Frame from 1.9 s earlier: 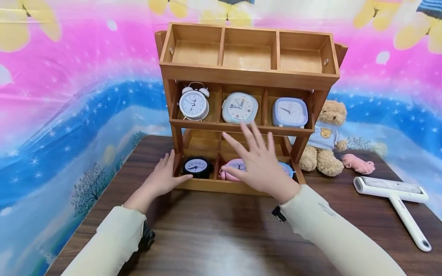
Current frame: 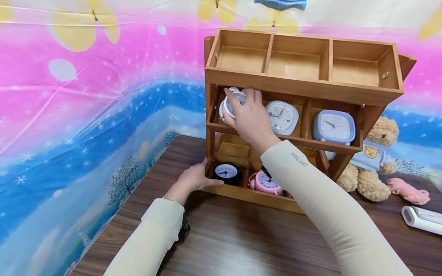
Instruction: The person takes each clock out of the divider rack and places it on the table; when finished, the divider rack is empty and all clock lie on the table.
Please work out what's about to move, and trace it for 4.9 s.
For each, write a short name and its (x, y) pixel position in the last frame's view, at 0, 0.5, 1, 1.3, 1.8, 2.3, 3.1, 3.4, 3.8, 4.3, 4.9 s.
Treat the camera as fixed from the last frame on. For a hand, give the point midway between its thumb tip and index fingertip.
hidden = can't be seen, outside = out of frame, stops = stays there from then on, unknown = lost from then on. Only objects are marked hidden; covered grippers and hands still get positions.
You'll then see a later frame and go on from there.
white twin-bell alarm clock: (235, 106) (223, 149) (218, 210) (217, 215) (215, 219) (216, 214) stops
pale blue and white rounded clock: (282, 118) (282, 118) (282, 118) (282, 118) (282, 118) (282, 118) (277, 116) (277, 116) (274, 120) (269, 187) (267, 221)
right hand: (220, 102) (209, 145) (206, 210) (204, 213) (201, 213) (220, 152) (259, 115) (258, 112) (257, 116) (250, 184) (248, 216)

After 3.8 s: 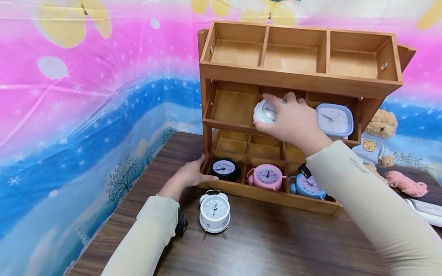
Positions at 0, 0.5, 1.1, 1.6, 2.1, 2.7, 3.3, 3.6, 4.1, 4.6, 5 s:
pale blue and white rounded clock: (271, 115) (266, 183) (266, 216) stops
lavender square clock: (334, 120) (334, 120) (334, 120) (334, 120) (334, 120) (334, 120) (331, 119) (331, 117) (328, 162) (323, 218) (323, 221)
right hand: (254, 112) (247, 180) (246, 213) (247, 214) (249, 202) (297, 118) (309, 111) (313, 106) (303, 158) (301, 209) (300, 211)

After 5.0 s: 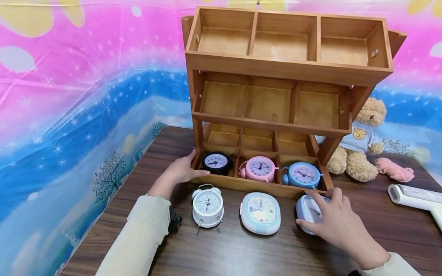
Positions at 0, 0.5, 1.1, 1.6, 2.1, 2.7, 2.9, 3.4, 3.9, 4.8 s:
black twin-bell alarm clock: (216, 163) (216, 163) (216, 163) (215, 161) (217, 157) (217, 204) (208, 233) (194, 264) stops
right hand: (292, 203) (289, 200) (218, 161) (202, 159) (203, 151) (199, 201) (190, 235) (178, 272) (178, 271) (227, 161)

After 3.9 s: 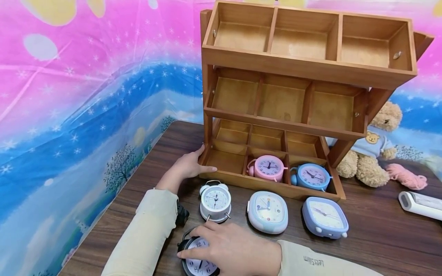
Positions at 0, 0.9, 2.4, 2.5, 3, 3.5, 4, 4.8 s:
pink twin-bell alarm clock: (269, 168) hidden (272, 212) (274, 223) (272, 258) stops
right hand: (186, 263) (237, 159) (256, 205) (255, 218) (250, 256) (250, 254) (263, 199) (291, 171)

